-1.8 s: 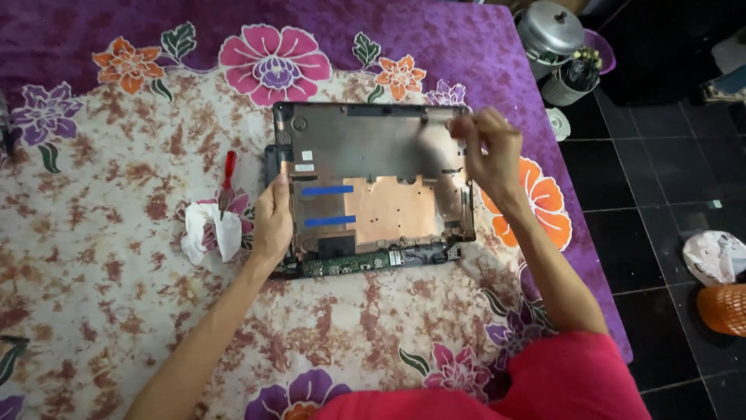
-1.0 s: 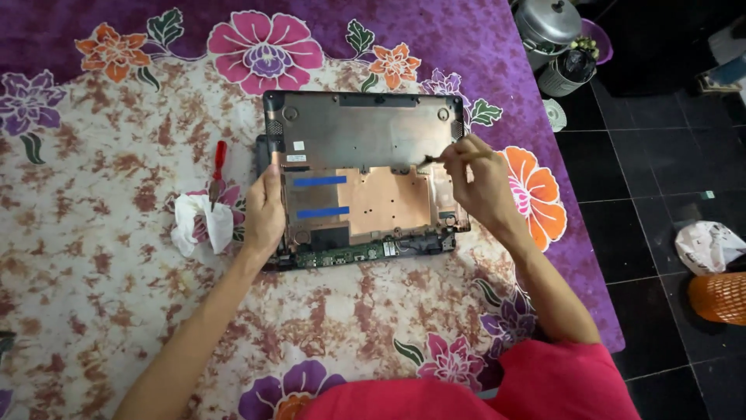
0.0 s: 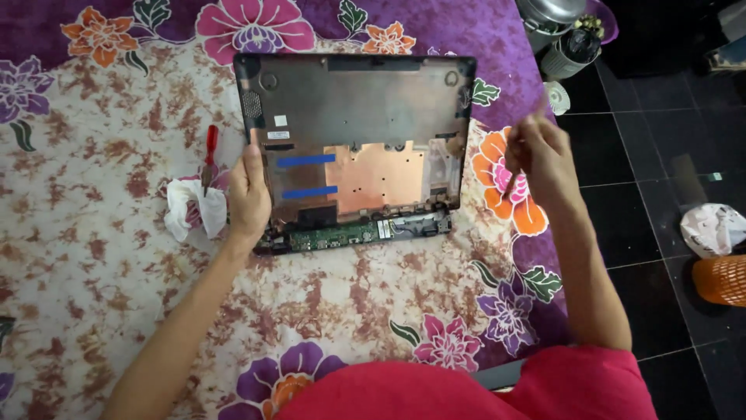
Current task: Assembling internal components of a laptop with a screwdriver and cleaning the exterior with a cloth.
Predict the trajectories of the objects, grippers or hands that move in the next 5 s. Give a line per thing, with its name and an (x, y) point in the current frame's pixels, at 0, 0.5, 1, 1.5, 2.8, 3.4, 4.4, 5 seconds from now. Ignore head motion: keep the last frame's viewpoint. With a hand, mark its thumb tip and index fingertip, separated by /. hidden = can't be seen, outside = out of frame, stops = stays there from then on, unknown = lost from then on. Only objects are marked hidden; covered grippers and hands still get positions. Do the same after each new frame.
black laptop bottom cover: (356, 142) (452, 120) (511, 103) (349, 176) (344, 179) (344, 176) stops
small wooden-handled brush: (514, 177) (476, 152) (438, 127) (400, 102) (430, 160) (451, 198) (445, 178) (274, 167)
left hand: (253, 152)/(266, 133) (328, 160)/(352, 166) (387, 193)/(411, 200) (227, 171)/(234, 150) (297, 242)/(262, 178) (315, 250)/(285, 190) (373, 258)/(376, 212) (279, 232)/(278, 205)
right hand: (527, 120)/(512, 135) (473, 67)/(459, 82) outside/(448, 44) (295, 85)/(333, 101) (419, 175)/(434, 154) (429, 218)/(433, 161) (433, 190)/(428, 172) (272, 189)/(275, 182)

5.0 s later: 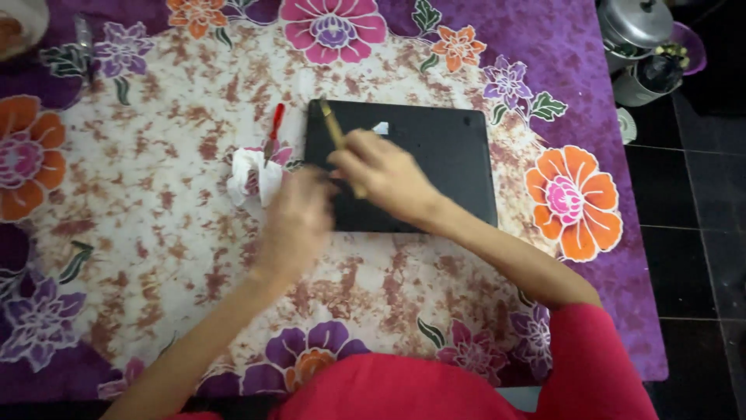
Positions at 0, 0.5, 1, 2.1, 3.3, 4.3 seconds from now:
small wooden-handled brush: (340, 146) (280, 172) (280, 156) stops
crumpled white tissue: (253, 175) (238, 182) (317, 190) (337, 100) (413, 131) (495, 129)
left hand: (328, 211)/(332, 185) (234, 205)/(235, 202) (321, 214)/(301, 186) (337, 195)/(312, 151) (356, 208)/(332, 161) (365, 241)/(344, 166)
right hand: (333, 167)/(337, 161) (275, 184)/(248, 162) (333, 215)/(321, 204) (343, 114)/(335, 113) (406, 157)/(399, 153) (466, 153)/(468, 138)

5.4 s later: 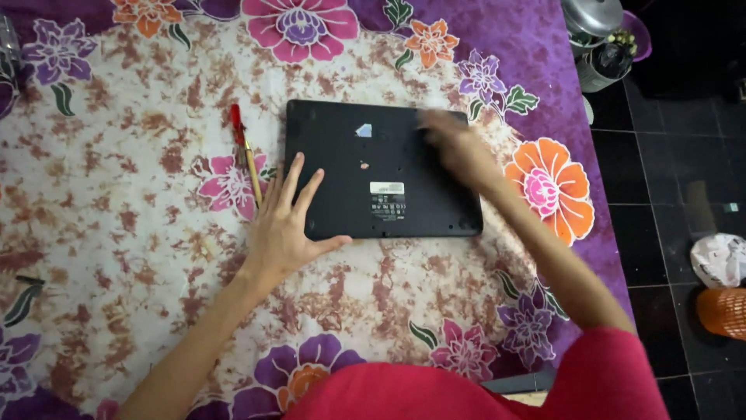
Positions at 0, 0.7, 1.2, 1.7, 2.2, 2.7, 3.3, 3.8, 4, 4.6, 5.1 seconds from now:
black laptop bottom cover: (381, 171) (381, 171) (381, 171) (381, 171) (381, 171) (381, 171) (379, 170) (393, 148) (414, 140) hidden hidden
blue Acer laptop: (381, 173) (381, 173) (381, 173) (381, 173) (381, 173) (381, 173) (378, 173) (392, 148) (414, 132) (385, 184) (381, 186)
crumpled white tissue: (427, 119) (349, 200) (470, 136) (340, 109) (317, 157) (394, 202) (466, 144) (523, 130) (546, 149) (470, 185) hidden
left hand: (352, 241)/(322, 171) (335, 222)/(324, 171) (335, 222)/(324, 170) (331, 229)/(297, 163) (329, 229)/(294, 161) (330, 225)/(298, 164) (311, 170)/(287, 147) (306, 154)/(280, 108) (312, 159)/(294, 135) (311, 200)/(305, 201) (291, 184)/(304, 158)
right hand: (429, 139)/(418, 133) (358, 237)/(343, 227) (464, 164)/(455, 141) (354, 149)/(331, 129) (330, 199)/(311, 186) (407, 240)/(386, 231) (453, 151)/(470, 120) (490, 138)/(501, 129) (517, 138)/(537, 120) (485, 215)/(471, 201) (413, 214)/(391, 195)

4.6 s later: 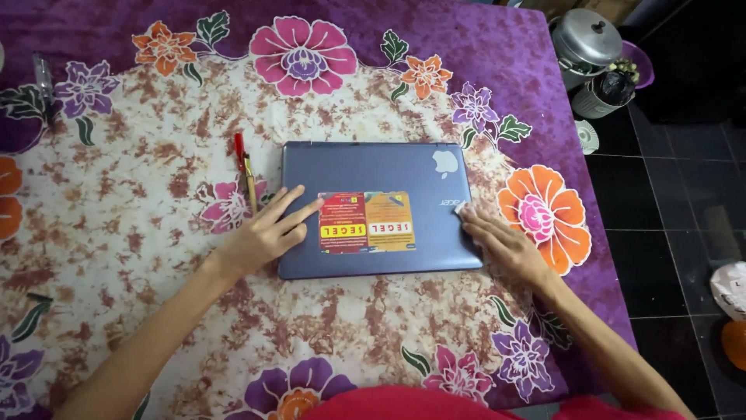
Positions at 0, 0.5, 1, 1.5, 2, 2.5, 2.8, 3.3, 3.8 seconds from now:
crumpled white tissue: (462, 210) hidden hidden hidden hidden hidden hidden hidden (289, 227)
left hand: (306, 224)/(300, 225) (288, 208)/(300, 185) (258, 172)/(273, 142) (292, 183)/(265, 146) (290, 184)/(281, 148) (277, 172)/(276, 147) (285, 177)/(276, 148) (278, 174)/(278, 151) (260, 175)/(277, 145)
right hand: (476, 240)/(463, 226) (404, 239)/(382, 220) (315, 209)/(301, 164) (313, 184)/(317, 132) (422, 177)/(433, 137) (319, 306)/(310, 235) (410, 240)/(421, 183) (436, 199)/(448, 156) (298, 307)/(276, 249)

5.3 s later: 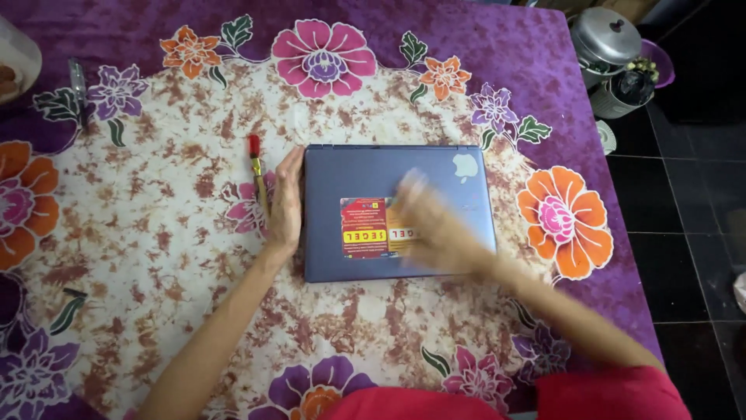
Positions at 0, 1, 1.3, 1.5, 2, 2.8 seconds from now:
crumpled white tissue: (411, 182) (288, 235) (307, 164) (293, 228) (215, 188) (210, 218)
left hand: (278, 171)/(296, 146) (228, 185)/(228, 152) (262, 210)/(241, 180) (276, 215)/(274, 188) (216, 208)/(201, 172) (231, 226)/(224, 208)
right hand: (395, 260)/(395, 195) (313, 310)/(280, 255) (304, 218)/(291, 181) (323, 249)/(293, 247) (221, 203)/(200, 173) (323, 301)/(289, 285)

